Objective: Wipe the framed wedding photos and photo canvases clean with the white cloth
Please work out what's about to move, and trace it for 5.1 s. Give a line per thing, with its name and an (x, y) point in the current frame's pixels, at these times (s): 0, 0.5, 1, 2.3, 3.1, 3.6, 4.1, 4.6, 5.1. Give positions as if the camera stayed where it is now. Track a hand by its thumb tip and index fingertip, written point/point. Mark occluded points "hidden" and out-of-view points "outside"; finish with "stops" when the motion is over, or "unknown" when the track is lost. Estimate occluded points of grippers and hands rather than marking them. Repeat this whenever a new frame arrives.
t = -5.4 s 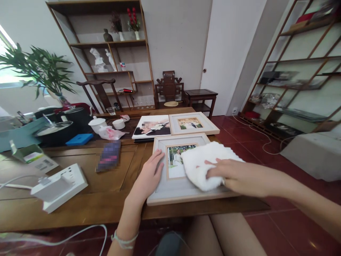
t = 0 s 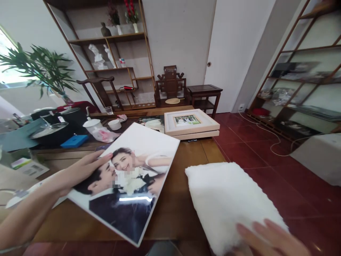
white cloth: (232, 205) (222, 182) (236, 169) (214, 170) (216, 162) (215, 158) (238, 130) (208, 164) (206, 160)
white close-up couple photo canvas: (128, 178) (134, 190) hidden (174, 178) stops
left hand: (115, 152)/(110, 154) (123, 164)/(120, 161) unknown
right hand: (249, 237)/(249, 232) (207, 203)/(200, 193) (236, 148)/(239, 144) (229, 157)/(231, 151) (219, 155)/(219, 146) (216, 146)/(214, 139) (227, 148)/(232, 140) (216, 184)/(205, 186) (210, 175)/(199, 174)

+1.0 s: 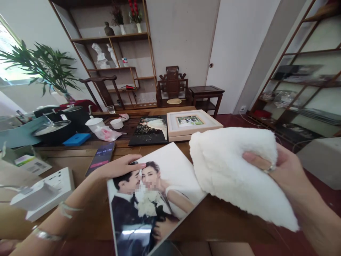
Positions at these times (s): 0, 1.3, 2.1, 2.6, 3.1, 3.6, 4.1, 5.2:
white cloth: (240, 171) (217, 170) (219, 163) (218, 159) (241, 131) (211, 165) (208, 161) (203, 153)
right hand: (243, 150)/(245, 145) (234, 158)/(236, 152) (224, 156)/(223, 147) (222, 147)/(219, 140) (232, 149)/(238, 141) (220, 185)/(209, 187) (214, 176)/(202, 175) (205, 166)/(191, 164)

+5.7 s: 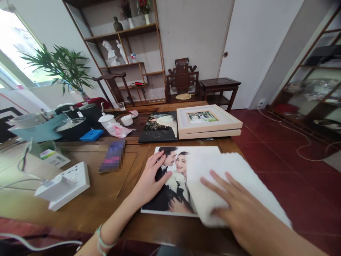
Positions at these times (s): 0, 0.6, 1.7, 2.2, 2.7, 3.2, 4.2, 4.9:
white cloth: (232, 188) (216, 152) (219, 205) (214, 156) (207, 159) (206, 207) (222, 160) (230, 170)
left hand: (170, 171)/(169, 156) (168, 171)/(168, 156) (168, 170)/(169, 156) (169, 170)/(168, 156) (164, 166)/(169, 155) (162, 165)/(169, 155) (163, 164)/(168, 155) (167, 167)/(169, 155)
right hand: (225, 208)/(210, 212) (217, 169)/(201, 165) (225, 236)/(208, 243) (208, 175)/(194, 171) (201, 180)/(190, 176) (194, 231)/(178, 217) (202, 176)/(192, 167) (230, 190)/(219, 189)

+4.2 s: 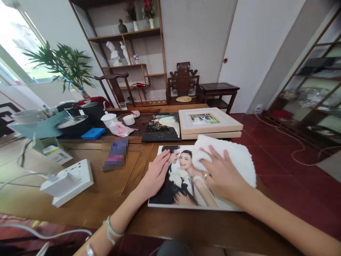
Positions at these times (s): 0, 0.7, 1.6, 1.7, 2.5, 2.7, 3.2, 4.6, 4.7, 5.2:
white cloth: (225, 159) (233, 169) (214, 148) (224, 153) (214, 150) (221, 175) (211, 154) (204, 187) (207, 164) (201, 192)
right hand: (206, 175)/(196, 167) (233, 188)/(222, 187) (212, 157)/(207, 158) (222, 166)/(215, 166) (211, 167)/(201, 163) (222, 202)/(206, 201) (206, 174)/(196, 170) (206, 221)/(190, 214) (203, 188)/(189, 182) (192, 225)/(185, 218)

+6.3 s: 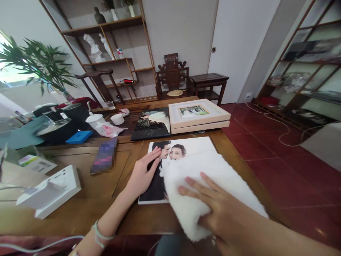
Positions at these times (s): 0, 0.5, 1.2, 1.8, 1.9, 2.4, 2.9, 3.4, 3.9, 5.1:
white cloth: (209, 192) (199, 150) (212, 145) (215, 193) (209, 167) (211, 164) (201, 148) (211, 190) (195, 140) (194, 153)
right hand: (210, 233)/(197, 230) (176, 147)/(182, 154) (196, 145)/(198, 147) (213, 228)/(200, 222) (207, 200)/(200, 194) (214, 189)/(205, 192) (202, 168)/(194, 168) (212, 221)/(205, 226) (188, 155)/(182, 154) (186, 173)/(177, 172)

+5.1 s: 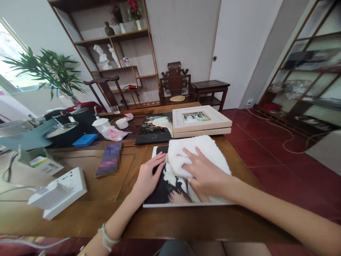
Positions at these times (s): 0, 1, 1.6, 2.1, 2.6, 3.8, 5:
white cloth: (197, 158) (195, 176) (195, 150) (192, 192) (201, 158) (217, 196) (207, 162)
right hand: (190, 177)/(181, 177) (185, 205)/(177, 198) (185, 167)/(178, 164) (199, 234)/(181, 232) (185, 154)/(184, 160) (222, 224)/(210, 231) (207, 185)/(201, 186)

